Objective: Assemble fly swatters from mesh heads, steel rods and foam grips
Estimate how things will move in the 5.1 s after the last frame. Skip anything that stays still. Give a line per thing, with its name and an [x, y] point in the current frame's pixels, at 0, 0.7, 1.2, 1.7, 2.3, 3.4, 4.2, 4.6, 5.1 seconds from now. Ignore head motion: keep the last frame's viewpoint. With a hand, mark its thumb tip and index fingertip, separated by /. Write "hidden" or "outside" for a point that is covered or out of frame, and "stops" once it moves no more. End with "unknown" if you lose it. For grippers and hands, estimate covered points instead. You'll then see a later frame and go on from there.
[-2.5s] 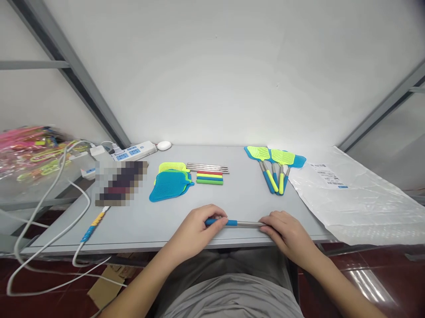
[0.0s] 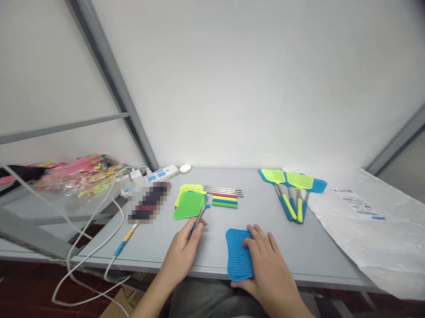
blue foam grip: [192, 233] [220, 238] [227, 248] [217, 247] [219, 249] [229, 243] [248, 292] [246, 303] [244, 293]
telescopic steel rod: [201, 214] [234, 218] [249, 234] [240, 230] [243, 236] [249, 235] [273, 240] [271, 242] [254, 246]
blue mesh swatter head: [242, 254] [277, 235] [280, 215] [280, 217] [281, 218] [292, 221] [292, 209] [285, 208] [262, 200]
left hand: [203, 225]/[205, 228] [230, 235]/[233, 235] [240, 248]/[243, 245] [230, 246]/[236, 234] [231, 251]/[237, 238] [240, 244]/[245, 236] [280, 242]/[275, 247] [274, 243]/[276, 259] [257, 232]/[266, 244]
right hand: [235, 282]/[242, 248] [275, 237]/[271, 226] [290, 216]/[285, 232] [283, 219]/[279, 229] [284, 219]/[280, 229] [289, 223]/[283, 225] [283, 222]/[283, 231] [279, 223]/[278, 237] [258, 219]/[252, 228]

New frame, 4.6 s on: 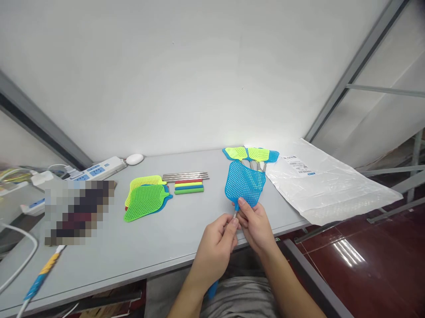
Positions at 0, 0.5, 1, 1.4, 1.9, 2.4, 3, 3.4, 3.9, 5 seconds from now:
blue foam grip: [214, 284] [212, 276] [206, 274] [201, 278] [204, 280] [198, 293] hidden hidden hidden [86, 266]
telescopic steel rod: [234, 218] [219, 228] [223, 216] [222, 213] [254, 201] [246, 210] [269, 213] [277, 212] [303, 213] [269, 225]
blue mesh swatter head: [245, 184] [224, 180] [234, 170] [233, 164] [289, 140] [275, 158] [324, 164] [354, 173] [422, 166] hidden
left hand: [237, 219]/[240, 232] [221, 213]/[231, 221] [222, 213]/[230, 228] [221, 215]/[231, 219] [237, 225]/[236, 245] [237, 230]/[240, 247] [245, 243]/[233, 257] [230, 241]/[222, 255] [233, 250]/[223, 265] [89, 246]/[39, 253]
right hand: [240, 199]/[241, 211] [221, 201]/[217, 210] [228, 190]/[221, 200] [223, 203]/[219, 213] [267, 175]/[260, 181] [235, 218]/[233, 229] [274, 205]/[265, 213] [299, 197]/[288, 201] [286, 215]/[273, 220] [317, 202]/[309, 206]

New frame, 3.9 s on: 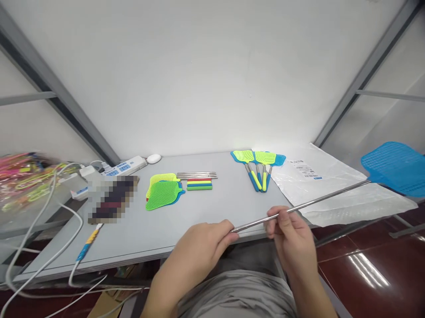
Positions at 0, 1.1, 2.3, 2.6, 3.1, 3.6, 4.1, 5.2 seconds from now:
blue foam grip: hidden [125, 234] [97, 246] [71, 260] [26, 260] [20, 244] [89, 244] [124, 231]
telescopic steel rod: [297, 208] [266, 215] [263, 220] [246, 222] [222, 222] [214, 218] [246, 226] [222, 218]
blue mesh swatter head: [397, 169] hidden hidden [375, 196] [378, 202] [384, 203] [393, 212] [326, 205]
left hand: [235, 235]/[227, 247] [128, 219]/[96, 220] [149, 230]/[155, 226] [200, 228]/[211, 220] [165, 228]/[173, 222] [125, 222]/[118, 218] [96, 232]/[62, 241] [126, 222]/[101, 226]
right hand: [283, 209]/[271, 213] [314, 200]/[306, 204] [316, 204]/[304, 209] [277, 210]/[269, 216] [291, 204]/[282, 208] [325, 199]/[315, 202] [357, 208]/[353, 213] [291, 203]/[279, 200]

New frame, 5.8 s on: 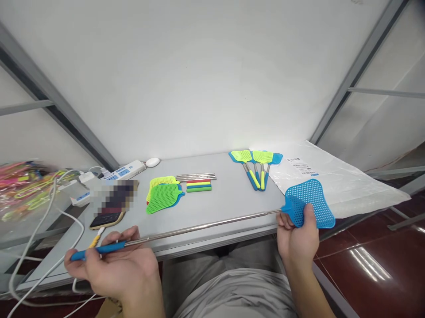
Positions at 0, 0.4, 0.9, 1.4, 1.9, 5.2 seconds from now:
blue foam grip: [98, 251] [110, 251] [183, 235] [190, 238] [221, 234] hidden
telescopic steel rod: [206, 226] [212, 229] [235, 218] [242, 222] [249, 222] hidden
blue mesh swatter head: [309, 204] [313, 208] [286, 204] [303, 204] [291, 203] hidden
left hand: [105, 246]/[80, 250] [124, 242]/[96, 248] [155, 236]/[160, 235] [159, 227]/[167, 232] [201, 226]/[210, 232] unknown
right hand: [307, 205]/[302, 217] [309, 209]/[301, 214] [286, 202]/[283, 218] [295, 206]/[292, 213] [287, 206]/[282, 214] [248, 208]/[244, 201]

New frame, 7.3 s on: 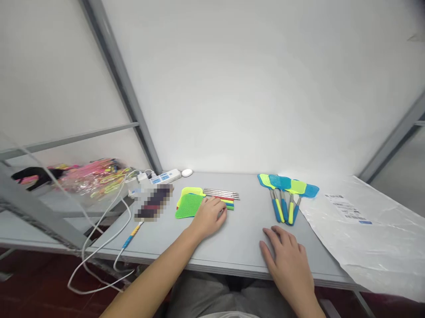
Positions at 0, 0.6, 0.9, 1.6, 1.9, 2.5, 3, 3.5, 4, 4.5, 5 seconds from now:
green foam grip: [227, 208] [220, 210] [222, 215] [226, 223] [223, 221] [229, 235] [231, 235] [230, 233] [230, 239] [233, 236] [237, 239]
telescopic steel rod: hidden hidden [220, 192] [222, 187] [241, 186] [259, 242] [258, 240] [259, 241] [259, 245] [261, 242] [257, 246]
left hand: [225, 210]/[226, 213] [221, 220]/[222, 213] [220, 222]/[223, 215] [226, 229]/[227, 226] [221, 222]/[223, 225] [229, 229]/[224, 238] [231, 227]/[223, 239] [230, 226]/[222, 238] [232, 234]/[225, 244] [235, 240]/[231, 242] [234, 223]/[241, 229]
right hand: [265, 243]/[265, 232] [237, 234]/[237, 217] [233, 197]/[232, 194] [231, 185]/[230, 187] [250, 195]/[252, 198] [273, 248]/[270, 248] [273, 248]/[270, 249] [273, 248]/[270, 248] [274, 249]/[271, 249] [275, 249]/[271, 248] [258, 250]/[256, 248]

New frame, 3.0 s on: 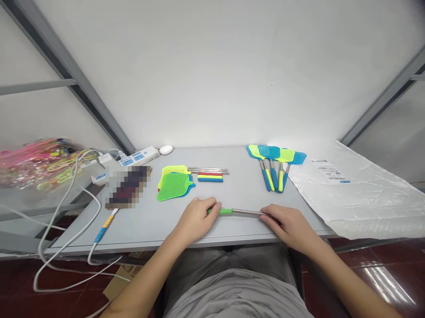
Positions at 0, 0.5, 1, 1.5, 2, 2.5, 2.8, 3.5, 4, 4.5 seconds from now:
green foam grip: [220, 212] [220, 211] [221, 217] [224, 213] [228, 217] [209, 213] [203, 206] [161, 209] [152, 211] [128, 212]
telescopic steel rod: [248, 212] [249, 212] [249, 216] [251, 213] [248, 218] [231, 216] [221, 214] [199, 211] [165, 193] [127, 194]
green mesh swatter head: [174, 185] [174, 185] [174, 185] [174, 185] [174, 185] [174, 185] [174, 185] [174, 185] [174, 185] [173, 195]
left hand: [220, 204]/[212, 217] [219, 203]/[211, 216] [221, 210]/[214, 221] [225, 216]/[221, 218] [223, 201]/[231, 205] [184, 195]/[213, 200] [197, 192]/[203, 199] [143, 185]/[173, 194] [157, 206]/[164, 209] [134, 202]/[136, 210]
right hand: [264, 217]/[261, 218] [264, 217]/[260, 217] [265, 218]/[261, 218] [266, 218]/[261, 217] [249, 222]/[247, 220] [226, 214]/[234, 217] [216, 209]/[216, 209] [200, 212]/[206, 218] [165, 198]/[165, 184] [163, 212]/[162, 194]

